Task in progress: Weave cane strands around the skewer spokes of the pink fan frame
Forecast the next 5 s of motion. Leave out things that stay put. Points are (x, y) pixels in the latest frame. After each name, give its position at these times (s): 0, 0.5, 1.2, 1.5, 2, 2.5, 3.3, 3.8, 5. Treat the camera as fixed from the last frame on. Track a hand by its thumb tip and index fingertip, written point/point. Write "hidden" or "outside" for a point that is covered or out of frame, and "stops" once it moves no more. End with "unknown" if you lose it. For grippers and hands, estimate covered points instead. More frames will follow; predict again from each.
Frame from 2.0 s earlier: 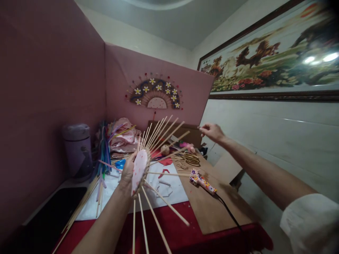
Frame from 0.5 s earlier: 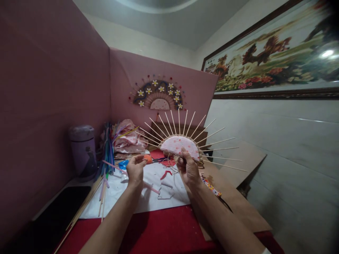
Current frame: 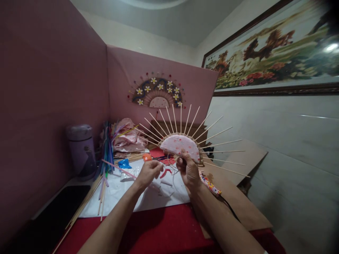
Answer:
pink fan frame with skewer spokes: (181, 147) (175, 160) (176, 162) (172, 164) (150, 168) (158, 189) (156, 198) stops
thin tan cane strand: (168, 163) (160, 165) (169, 158) (173, 155) (178, 151) (185, 149) (176, 153) (175, 154) (170, 160)
left hand: (166, 164)/(163, 172) (156, 154)/(159, 156) (153, 153)/(158, 155) (155, 153)/(156, 153) (154, 146)/(153, 145) (170, 164)/(167, 166) (170, 169)/(167, 172) (171, 171)/(169, 173) (168, 167)/(168, 169)
right hand: (181, 151)/(183, 158) (174, 166)/(172, 174) (178, 165)/(169, 180) unknown

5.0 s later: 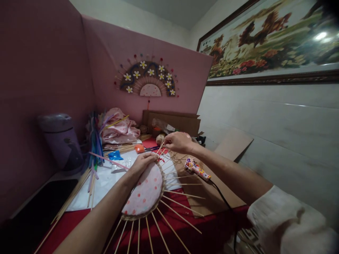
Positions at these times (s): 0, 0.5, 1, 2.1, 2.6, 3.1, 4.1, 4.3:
pink fan frame with skewer spokes: (146, 189) (147, 195) (146, 202) (150, 197) stops
floral hot glue gun: (197, 169) (197, 169) (197, 169) (197, 169) (197, 169) (195, 166) (184, 144) (168, 144)
thin tan cane strand: (161, 150) (157, 152) (155, 152) (158, 152) (163, 145) (161, 149) (157, 157) (156, 158)
left hand: (159, 157)/(160, 159) (156, 159)/(157, 153) (154, 152)/(154, 154) (157, 157)/(158, 158) (156, 156)/(155, 157) (154, 155)/(153, 156) (156, 159)/(156, 157) (157, 160)/(156, 157)
right hand: (166, 145)/(164, 146) (161, 148)/(160, 150) (160, 152)/(158, 153) (159, 146)/(159, 150) (171, 139)/(167, 135) (195, 175)/(194, 166) (180, 153)/(190, 160) (165, 154)/(175, 161)

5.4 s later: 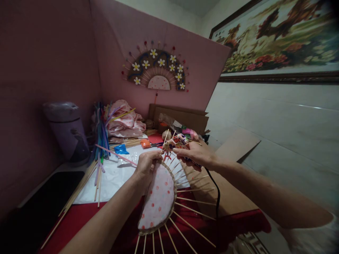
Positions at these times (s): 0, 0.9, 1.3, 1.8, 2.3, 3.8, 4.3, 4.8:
floral hot glue gun: (177, 143) (176, 144) (176, 143) (178, 143) (178, 141) (209, 161) (212, 170) (205, 161)
right hand: (173, 149)/(180, 159) (173, 149)/(181, 158) (173, 149)/(181, 159) (174, 149)/(181, 158) (174, 147)/(180, 156) (205, 166)/(207, 160) (212, 175)/(207, 167) (205, 149)/(202, 150)

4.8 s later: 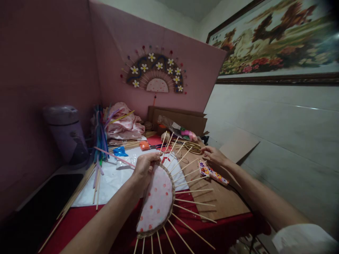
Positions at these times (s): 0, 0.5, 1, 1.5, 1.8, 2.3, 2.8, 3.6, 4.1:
right hand: (204, 151)/(201, 151) (166, 155)/(165, 154) (164, 154)/(164, 154) (164, 152)/(165, 154) (165, 151)/(166, 153) (164, 153)/(164, 154) (161, 155)/(165, 155) (163, 155)/(164, 156) (163, 153)/(165, 154)

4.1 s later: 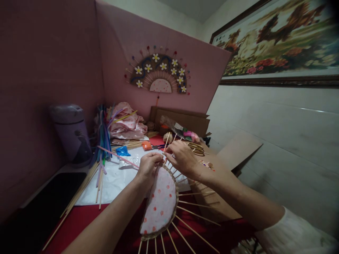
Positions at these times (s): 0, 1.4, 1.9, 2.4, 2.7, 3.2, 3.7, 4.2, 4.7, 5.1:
left hand: (164, 159)/(163, 159) (164, 156)/(163, 156) (165, 158)/(165, 154) (164, 157)/(164, 156) (164, 159)/(166, 153) stops
right hand: (166, 153)/(168, 155) (166, 152)/(169, 153) (167, 152)/(169, 154) (167, 152)/(169, 154) (167, 152)/(168, 153) (169, 155)/(165, 155) (172, 151)/(172, 151) (172, 154)/(172, 156) (174, 152)/(171, 154) (170, 152)/(168, 154)

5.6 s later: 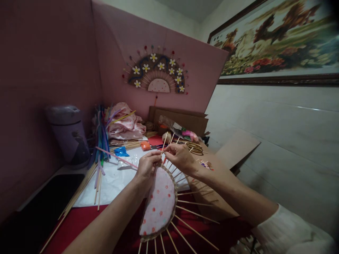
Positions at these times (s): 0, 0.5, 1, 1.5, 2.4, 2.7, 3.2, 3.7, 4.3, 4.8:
thin tan cane strand: (163, 153) (163, 153) (162, 153) (162, 153) (162, 153) (162, 153) (161, 152) (165, 151) (169, 145) (171, 148)
left hand: (164, 158)/(164, 153) (164, 159)/(164, 154) (164, 158)/(164, 155) (165, 159)/(165, 155) (165, 158)/(164, 154) (164, 158)/(164, 154) (162, 157)/(160, 158) (162, 153)/(160, 157) (161, 151)/(161, 155) (168, 161)/(164, 156)
right hand: (168, 152)/(164, 154) (167, 153)/(164, 155) (167, 152)/(163, 154) (166, 152)/(162, 154) (166, 152)/(162, 155) (166, 151)/(163, 151) (168, 153)/(162, 153) (170, 149)/(170, 150) (178, 134)/(176, 136) (179, 136)/(178, 137)

